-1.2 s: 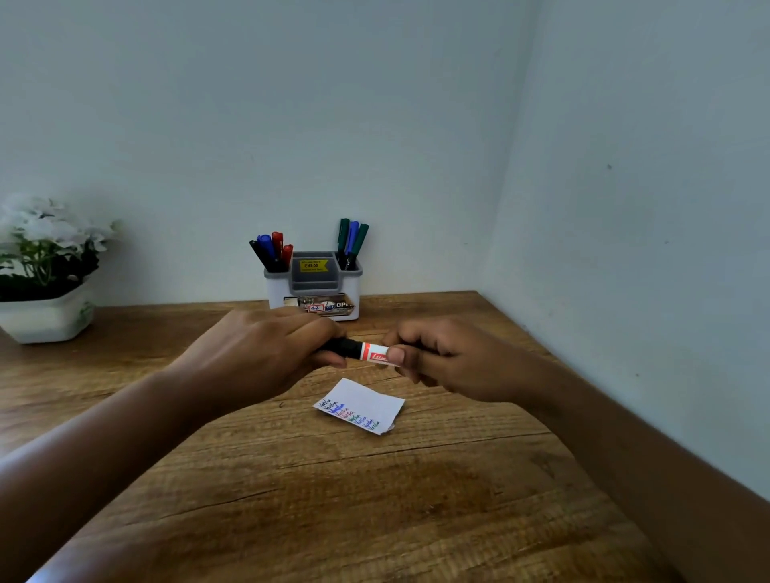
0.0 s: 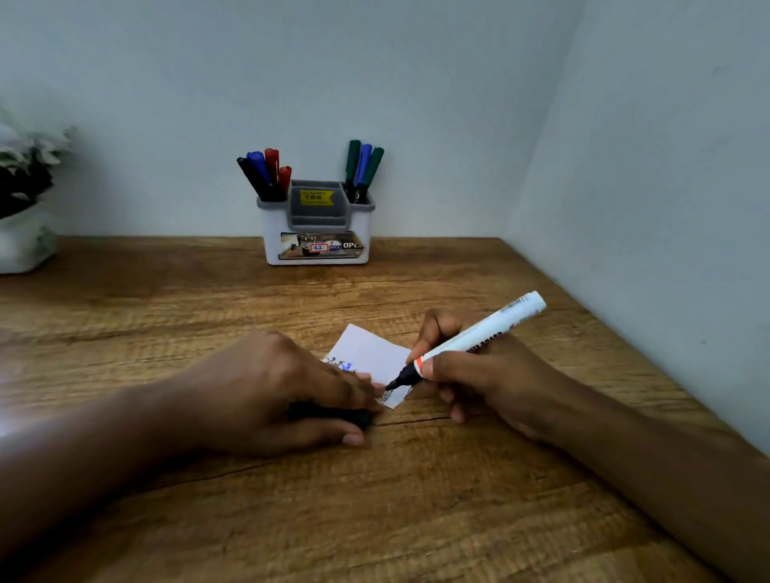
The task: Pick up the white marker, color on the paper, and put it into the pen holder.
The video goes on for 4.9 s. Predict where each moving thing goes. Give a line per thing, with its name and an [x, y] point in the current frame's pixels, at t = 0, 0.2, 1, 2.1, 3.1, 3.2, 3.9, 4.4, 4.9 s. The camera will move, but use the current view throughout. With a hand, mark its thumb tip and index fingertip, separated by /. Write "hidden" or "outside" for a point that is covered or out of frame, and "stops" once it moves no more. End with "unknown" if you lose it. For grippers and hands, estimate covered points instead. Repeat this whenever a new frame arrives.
white whiteboard marker: [469, 339] [471, 339] [465, 342] [468, 334] [472, 328] [483, 319] [479, 274] [441, 284] [448, 273]
black marker cap: [337, 416] [333, 412] [330, 413] [331, 412] [332, 411] [332, 412] [336, 303] [346, 317] [364, 294]
left hand: [361, 433]/[387, 408] [361, 433]/[387, 407] [362, 434]/[384, 408] [364, 435]/[380, 411] [364, 435]/[383, 411] [365, 437]/[383, 410] [335, 289]/[375, 292] [352, 292]/[368, 311] [365, 270]/[370, 288]
right hand: [419, 368]/[417, 368] [420, 370]/[422, 374] [415, 371]/[418, 375] [418, 362]/[421, 369] [423, 354]/[437, 364] [431, 336]/[447, 350] [456, 274]/[420, 274] [421, 284]/[406, 291] [431, 262]/[409, 286]

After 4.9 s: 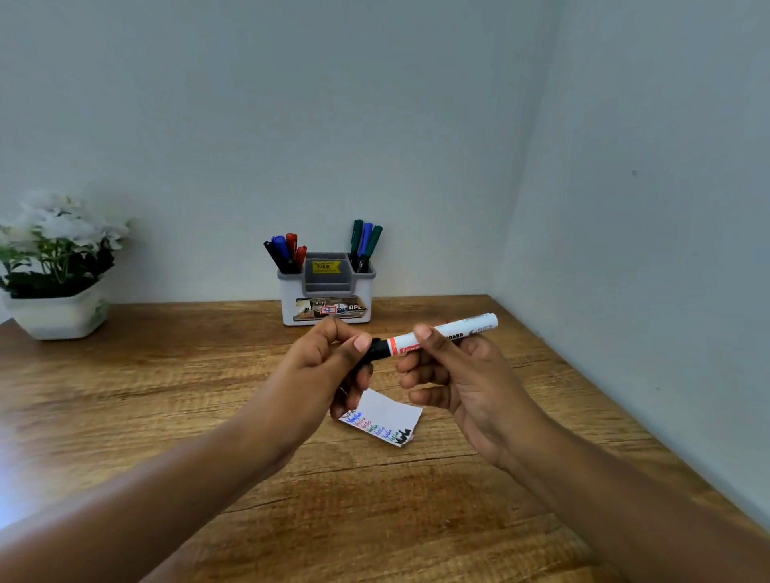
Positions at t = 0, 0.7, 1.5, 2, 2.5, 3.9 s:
white whiteboard marker: [431, 337] [393, 226] [368, 262] stops
black marker cap: [366, 353] [428, 223] [376, 241] stops
small white paper with colored writing: [380, 417] [380, 417] [380, 417] [376, 416] [372, 390] [376, 392]
left hand: [367, 335]/[371, 349] [323, 295]/[270, 268] [327, 298]/[282, 268] [331, 421]/[323, 377] [337, 434]/[329, 366] [350, 419]/[323, 375]
right hand: [415, 330]/[401, 348] [405, 217]/[405, 241] [354, 264]/[381, 262] [404, 428]/[385, 413] [395, 428]/[383, 386] [392, 423]/[405, 388]

